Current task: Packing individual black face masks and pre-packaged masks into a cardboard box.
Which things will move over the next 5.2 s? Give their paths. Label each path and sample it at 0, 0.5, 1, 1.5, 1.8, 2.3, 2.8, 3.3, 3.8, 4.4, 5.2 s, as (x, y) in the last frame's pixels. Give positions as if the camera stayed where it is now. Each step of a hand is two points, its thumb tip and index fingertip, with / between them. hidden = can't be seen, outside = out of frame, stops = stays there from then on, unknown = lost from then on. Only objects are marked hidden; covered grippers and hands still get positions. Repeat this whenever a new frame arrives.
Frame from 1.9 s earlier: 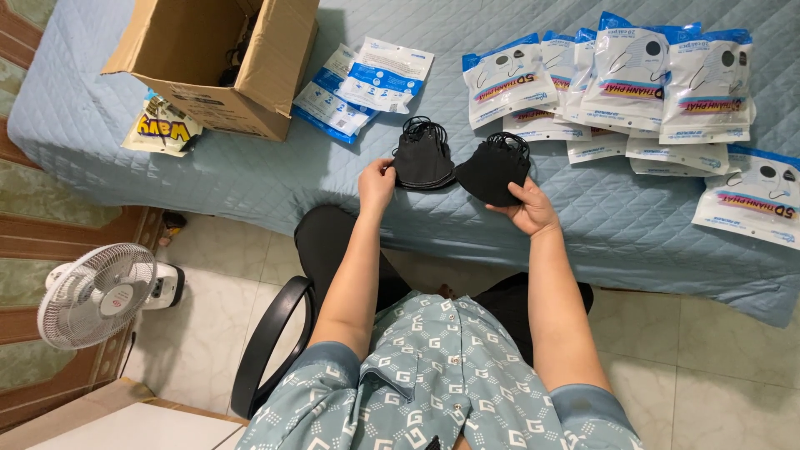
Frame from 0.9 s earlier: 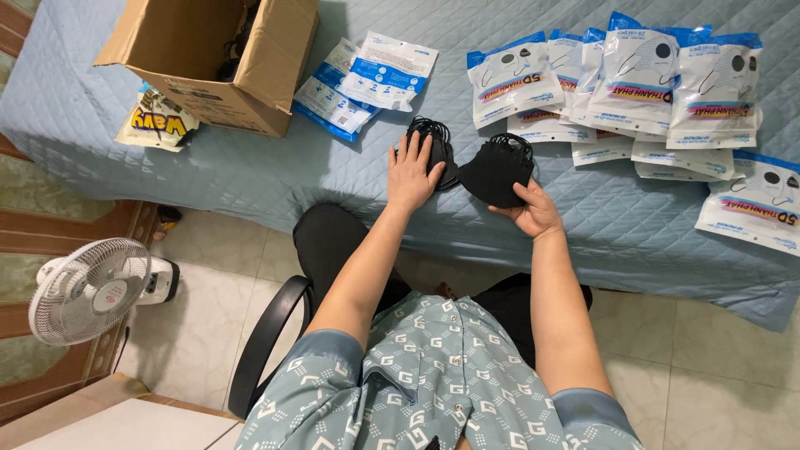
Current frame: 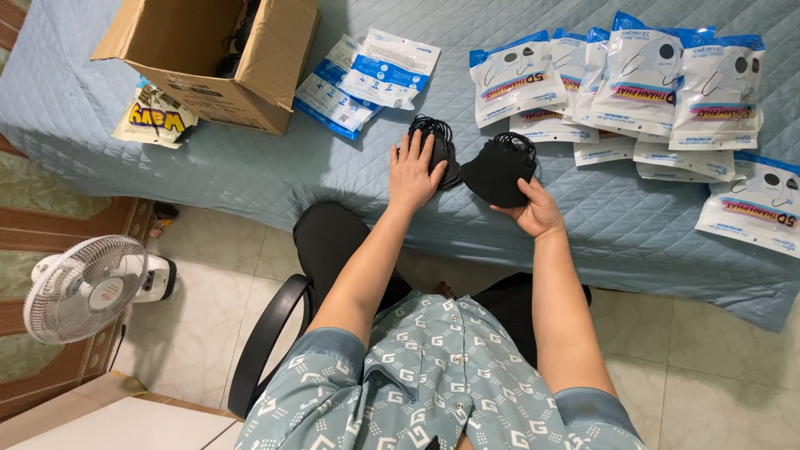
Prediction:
black face mask: hidden hidden hidden (498, 173) (490, 171) (440, 146) (429, 156) stops
left hand: (447, 161)/(432, 134) (444, 158)/(421, 125) (473, 170)/(467, 152) (466, 175)/(462, 162) (453, 168)/(454, 161) (405, 153)/(406, 147) (394, 163)/(396, 156) (435, 178)/(404, 131) (438, 193)/(414, 136) (441, 195)/(416, 138) (460, 173)/(451, 147)

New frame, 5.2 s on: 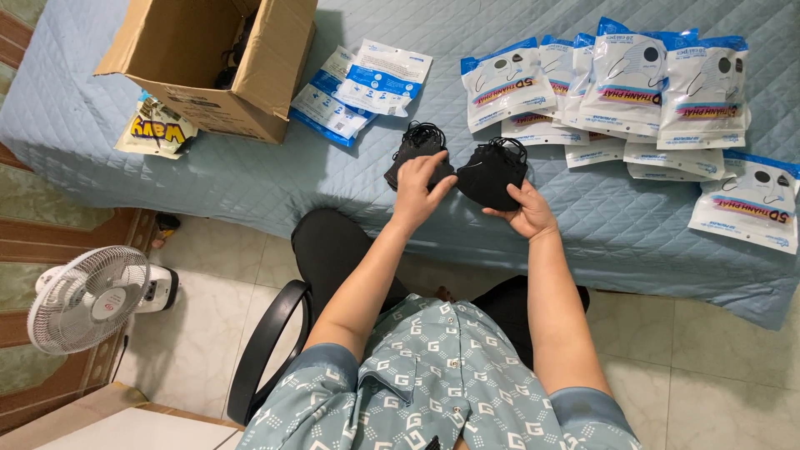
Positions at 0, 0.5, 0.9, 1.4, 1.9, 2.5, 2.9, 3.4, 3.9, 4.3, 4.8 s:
black face mask: hidden (488, 174) (486, 173) (456, 156) (422, 163) stops
left hand: (455, 177)/(445, 152) (465, 184)/(460, 170) (462, 179)/(457, 178) (424, 160)/(423, 155) (394, 170)/(393, 160) (394, 173)/(392, 164) (413, 173)/(395, 150) (450, 172)/(433, 141) (452, 174)/(436, 141) (451, 172)/(435, 142) (448, 165)/(445, 153)

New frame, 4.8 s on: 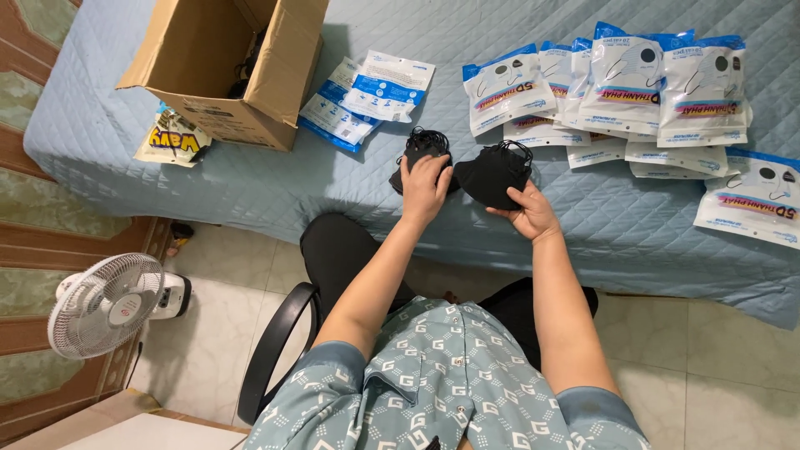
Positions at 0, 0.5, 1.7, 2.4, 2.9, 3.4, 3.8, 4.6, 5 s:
black face mask: hidden (488, 176) (474, 178) (473, 175) (471, 175) (467, 175) (466, 175) (420, 157) (427, 166)
left hand: (452, 167)/(448, 156) (465, 179)/(455, 163) (446, 179)/(444, 181) (442, 178)/(442, 180) (439, 180)/(440, 181) (438, 179)/(438, 181) (438, 181)/(439, 180) (398, 170)/(396, 162) (403, 178)/(402, 164)

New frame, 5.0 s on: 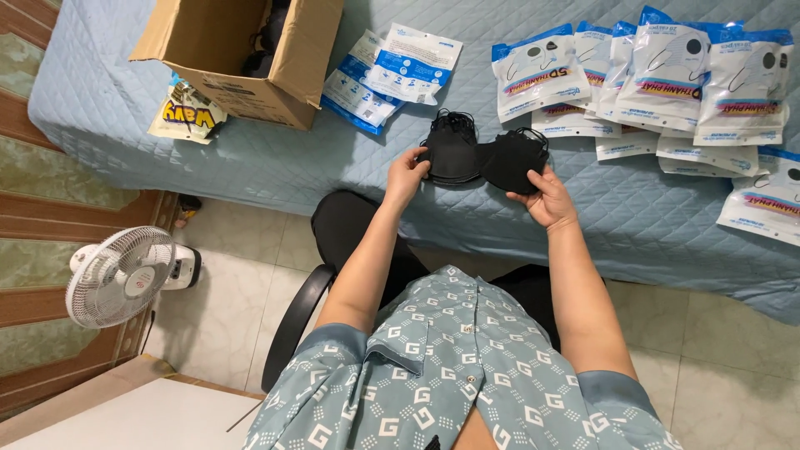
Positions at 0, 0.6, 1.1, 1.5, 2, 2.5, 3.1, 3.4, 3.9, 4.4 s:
bunch of black face masks: (514, 162) (499, 163) (499, 164) (507, 165) (507, 161) (511, 161) (509, 161) (504, 163) (497, 166) (497, 165)
black face mask: hidden hidden (497, 165) (481, 160) (427, 117) (449, 153) (450, 154) (447, 146) stops
left hand: (427, 164)/(425, 149) (462, 157)/(457, 140) (463, 162)/(465, 152) (449, 155)/(451, 149) (400, 134)/(399, 128) (421, 161)/(421, 151) (421, 159)/(415, 145) (451, 152)/(448, 138) (473, 166)/(468, 140) (465, 167)/(464, 143)
right hand: (530, 171)/(529, 154) (516, 173)/(517, 159) (512, 174)/(513, 160) (516, 172)/(517, 159) (531, 165)/(527, 152) (534, 165)/(529, 151) (527, 170)/(523, 152) (521, 172)/(519, 155) (514, 177)/(513, 158) (514, 176)/(512, 155)

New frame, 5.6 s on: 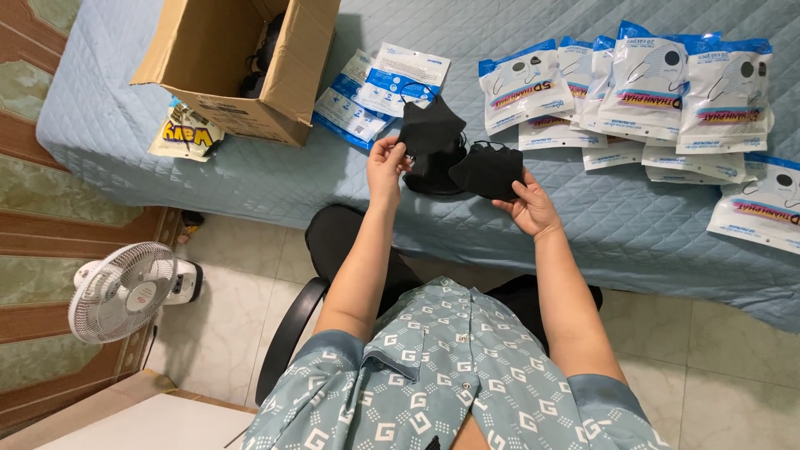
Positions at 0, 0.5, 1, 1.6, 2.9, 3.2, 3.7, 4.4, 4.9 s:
black face mask: (430, 129) (438, 163) (435, 156) hidden hidden hidden hidden hidden hidden
black face mask: hidden hidden (486, 172) (450, 139) (436, 164) stops
left hand: (401, 145)/(397, 140) (411, 173)/(408, 165) (453, 173)/(452, 162) (422, 151)/(421, 136) (409, 167)/(410, 162) (408, 168)/(410, 162) (408, 170)/(411, 163) (400, 162)/(397, 153) (467, 186)/(465, 176)

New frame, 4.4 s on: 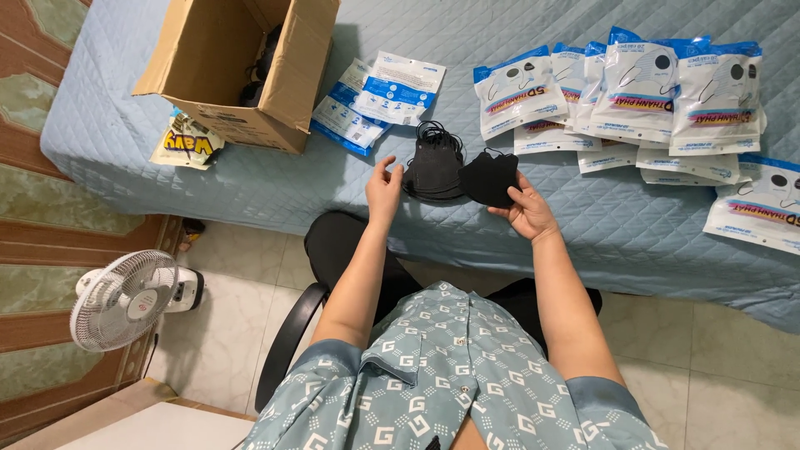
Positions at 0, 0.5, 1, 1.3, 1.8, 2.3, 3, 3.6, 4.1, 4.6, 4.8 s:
bunch of black face masks: (489, 179) (488, 180) (485, 181) (486, 181) (492, 183) (489, 183) (496, 177) (492, 180) (489, 182) (478, 177) (452, 127)
black face mask: hidden hidden (482, 180) (483, 179) (465, 172) (433, 144) (435, 167) (438, 169) (432, 162) (432, 162) hidden
left hand: (399, 167)/(396, 159) (466, 190)/(464, 180) (461, 183)/(459, 169) (458, 181)/(459, 175) (438, 171)/(440, 167) (406, 154)/(405, 149) (409, 182)/(408, 167) (413, 175)/(404, 163) (460, 189)/(460, 176) (450, 180)/(452, 162) (423, 154)/(421, 134)

